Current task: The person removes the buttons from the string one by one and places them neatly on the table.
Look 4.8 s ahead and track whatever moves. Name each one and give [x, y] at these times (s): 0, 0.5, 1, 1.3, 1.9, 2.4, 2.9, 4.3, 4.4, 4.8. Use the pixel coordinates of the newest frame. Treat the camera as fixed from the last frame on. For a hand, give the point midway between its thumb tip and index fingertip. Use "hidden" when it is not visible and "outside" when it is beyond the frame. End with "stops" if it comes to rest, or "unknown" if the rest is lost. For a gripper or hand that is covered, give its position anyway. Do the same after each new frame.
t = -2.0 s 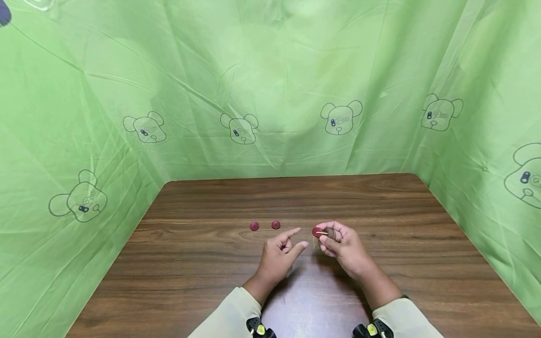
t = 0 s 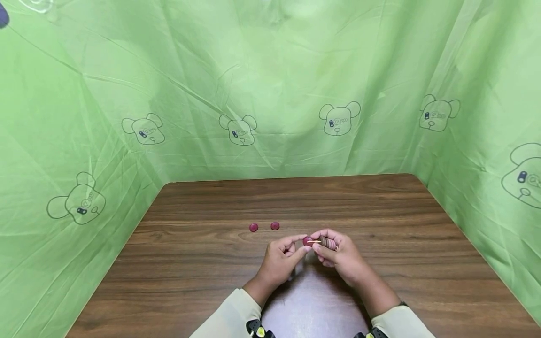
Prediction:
yellow string with threaded buttons: [325, 243] [324, 242] [325, 241] [325, 241] [327, 237] [330, 232] stops
dark red button: [308, 241] [307, 241] [306, 242] [305, 241] [302, 238] [297, 234] [293, 231] [294, 227] [294, 227] [298, 225]
left hand: [309, 246] [308, 244] [307, 245] [306, 244] [302, 241] [296, 238] [292, 235] [293, 230] [295, 230] [298, 229]
right hand: [310, 246] [314, 244] [314, 245] [315, 244] [321, 240] [326, 236] stops

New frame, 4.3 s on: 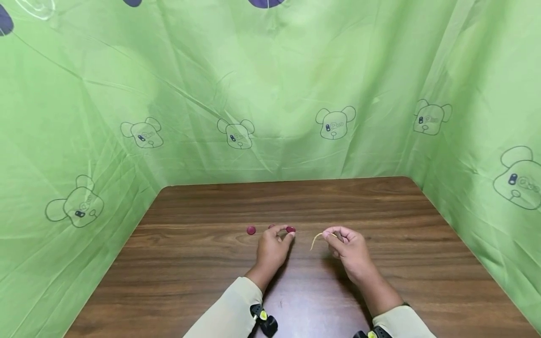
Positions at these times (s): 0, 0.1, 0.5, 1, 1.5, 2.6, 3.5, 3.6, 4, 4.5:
gray-brown button: hidden hidden hidden hidden hidden hidden hidden [324, 234] [318, 236] [314, 242]
left hand: [290, 232] [292, 232] [295, 231] [296, 230] [300, 231] [296, 231] [297, 240] [300, 244] [310, 252] [305, 250]
right hand: [323, 237] [323, 237] [323, 237] [323, 238] [324, 237] [323, 234] [322, 236] [322, 238] [317, 239] [313, 245]

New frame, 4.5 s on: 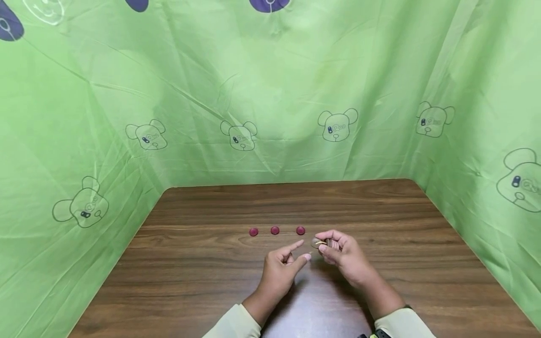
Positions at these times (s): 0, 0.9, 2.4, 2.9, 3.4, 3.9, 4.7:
gray-brown button: [316, 243] [308, 252] [301, 248] [289, 247] [278, 245] [259, 239] [253, 240]
left hand: [307, 251] [308, 255] [302, 253] [289, 251] [279, 248] [259, 243] [252, 241]

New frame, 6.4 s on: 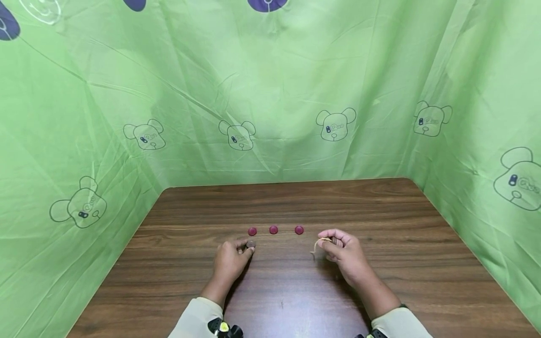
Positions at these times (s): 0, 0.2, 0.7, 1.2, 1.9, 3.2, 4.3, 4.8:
gray-brown button: hidden hidden hidden hidden [325, 234] [318, 237] [314, 240] [310, 243]
left hand: [249, 247] [249, 247] [249, 247] [249, 247] [247, 243] [256, 240] [303, 241] [311, 247]

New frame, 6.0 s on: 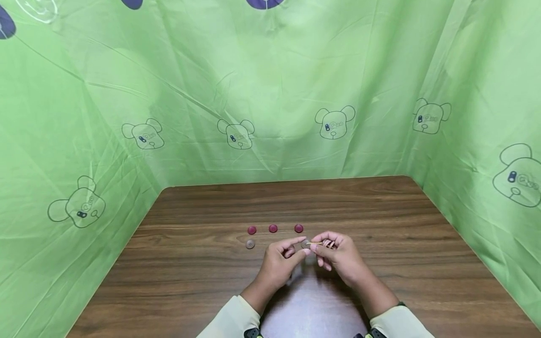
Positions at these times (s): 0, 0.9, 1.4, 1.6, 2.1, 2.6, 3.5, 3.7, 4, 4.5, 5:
gray-brown button: [305, 244] [299, 241] [287, 241] [281, 239] [278, 239] [274, 239] [272, 240] stops
left hand: [307, 248] [300, 244] [288, 244] [283, 243] [280, 243] [274, 242] stops
right hand: [310, 249] [313, 246] [314, 245] [314, 245] [316, 243] [317, 241] [317, 241] [317, 240] [317, 239] [323, 236] [319, 233]

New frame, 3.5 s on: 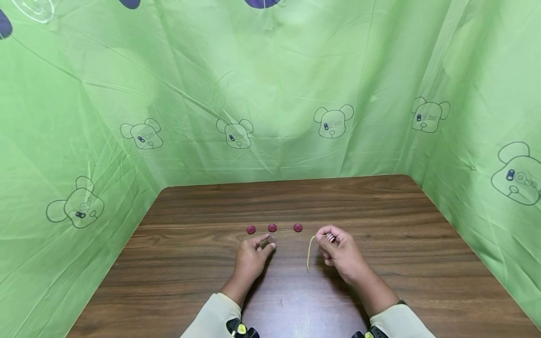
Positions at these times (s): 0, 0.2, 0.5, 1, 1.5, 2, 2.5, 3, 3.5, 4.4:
left hand: [271, 242] [271, 243] [271, 243] [272, 244] [271, 245] [271, 246] [270, 243] [269, 243] [286, 236] [314, 235]

